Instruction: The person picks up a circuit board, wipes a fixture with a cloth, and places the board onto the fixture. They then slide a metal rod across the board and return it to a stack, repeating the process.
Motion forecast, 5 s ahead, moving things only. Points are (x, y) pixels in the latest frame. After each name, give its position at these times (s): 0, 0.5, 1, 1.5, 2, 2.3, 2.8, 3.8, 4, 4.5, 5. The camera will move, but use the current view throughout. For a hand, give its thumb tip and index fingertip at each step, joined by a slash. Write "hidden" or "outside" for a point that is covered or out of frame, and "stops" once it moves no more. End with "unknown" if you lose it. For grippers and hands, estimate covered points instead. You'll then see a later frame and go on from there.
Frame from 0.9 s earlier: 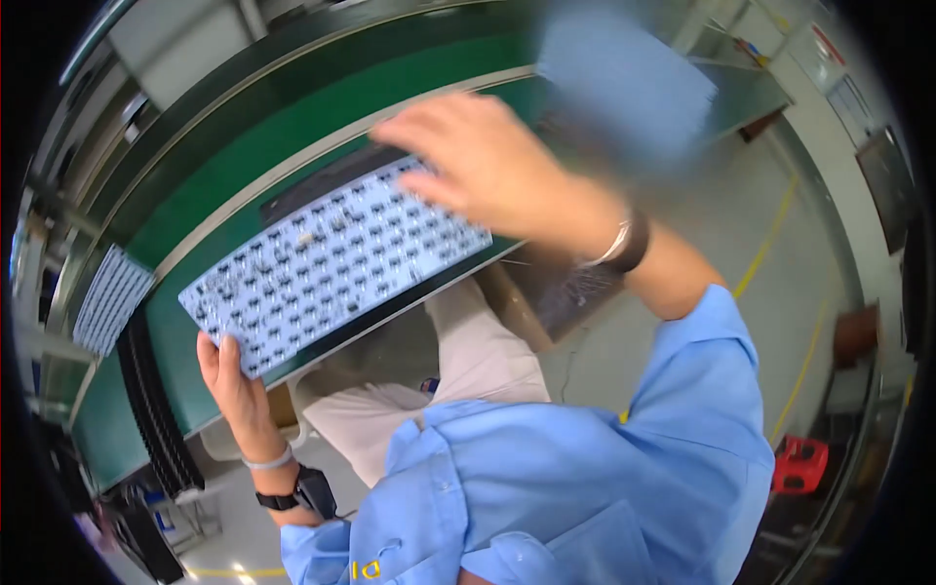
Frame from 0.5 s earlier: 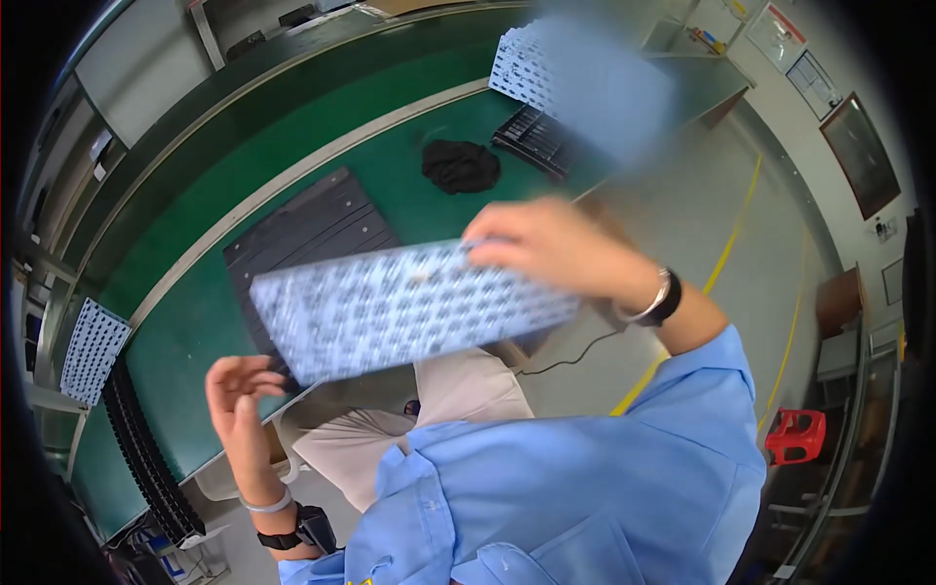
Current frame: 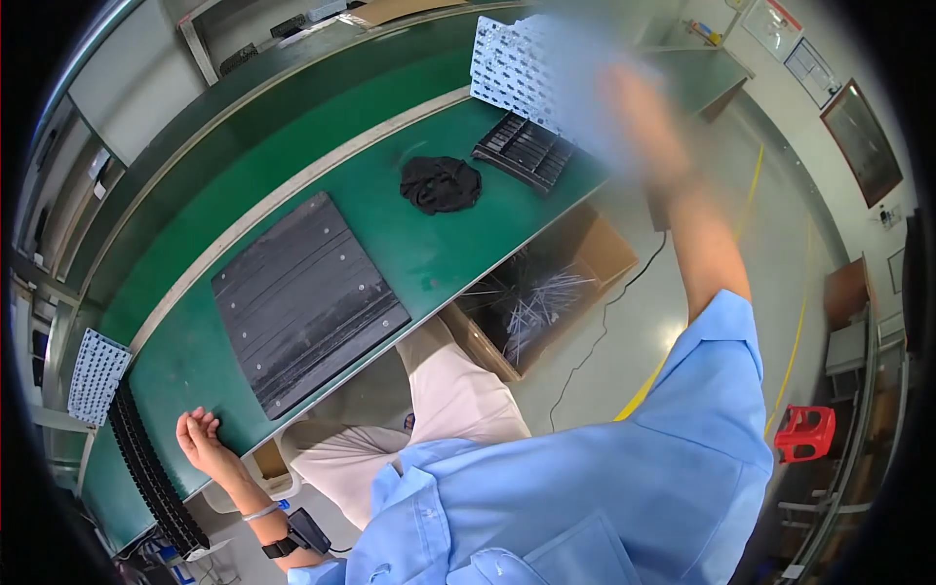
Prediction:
light blue keyboard circuit board: (547, 88) (547, 97) (550, 100) (525, 95) (583, 119) stops
light blue keyboard circuit board: (97, 377) (97, 377) (97, 377) (97, 377) (97, 377) (104, 393) (107, 383) (150, 307) (285, 314) (359, 311) (345, 322)
right hand: (598, 82)/(603, 77) (583, 91)/(586, 86) (578, 87)/(583, 82) (580, 92)/(576, 83) (404, 345)/(378, 333) (345, 377)/(326, 370) (352, 374)/(332, 370) (354, 338)/(342, 301) (399, 257)/(394, 211) (449, 242)/(443, 243) (448, 240)/(442, 240)

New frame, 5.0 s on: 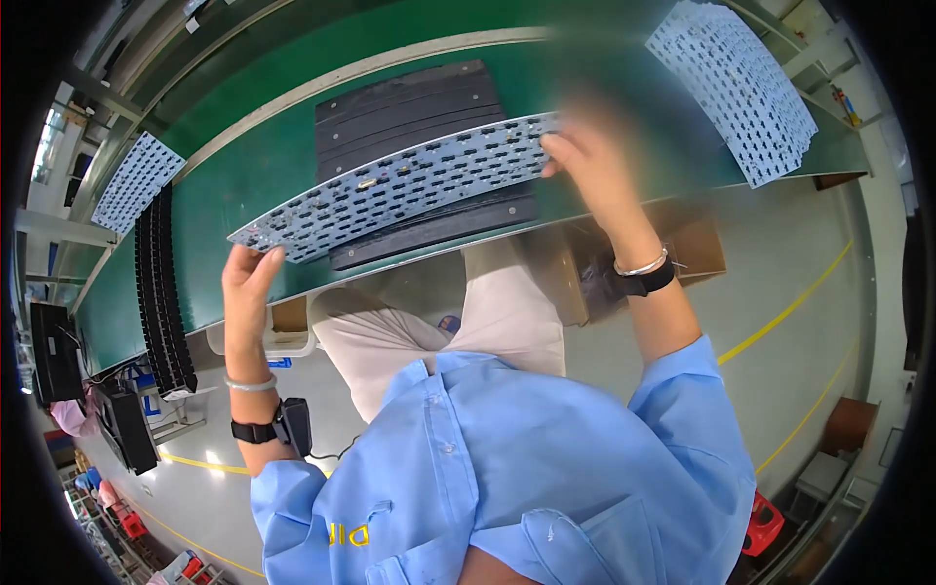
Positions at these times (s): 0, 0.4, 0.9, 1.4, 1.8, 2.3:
light blue keyboard circuit board: (399, 183) (403, 172) (392, 169) (407, 162) (377, 115) (284, 125)
thin pale rod-like strip: hidden hidden hidden hidden (415, 215) (482, 191)
left hand: (274, 249)/(268, 226) (284, 220)/(277, 230) (291, 209)/(292, 209) (307, 198)/(305, 200) (248, 190)/(260, 171) (211, 249)/(217, 227)
right hand: (545, 140)/(538, 139) (551, 142)/(544, 140) (544, 129)/(539, 128) (523, 119)/(530, 115) (564, 101)/(559, 104) (624, 175)/(622, 173)

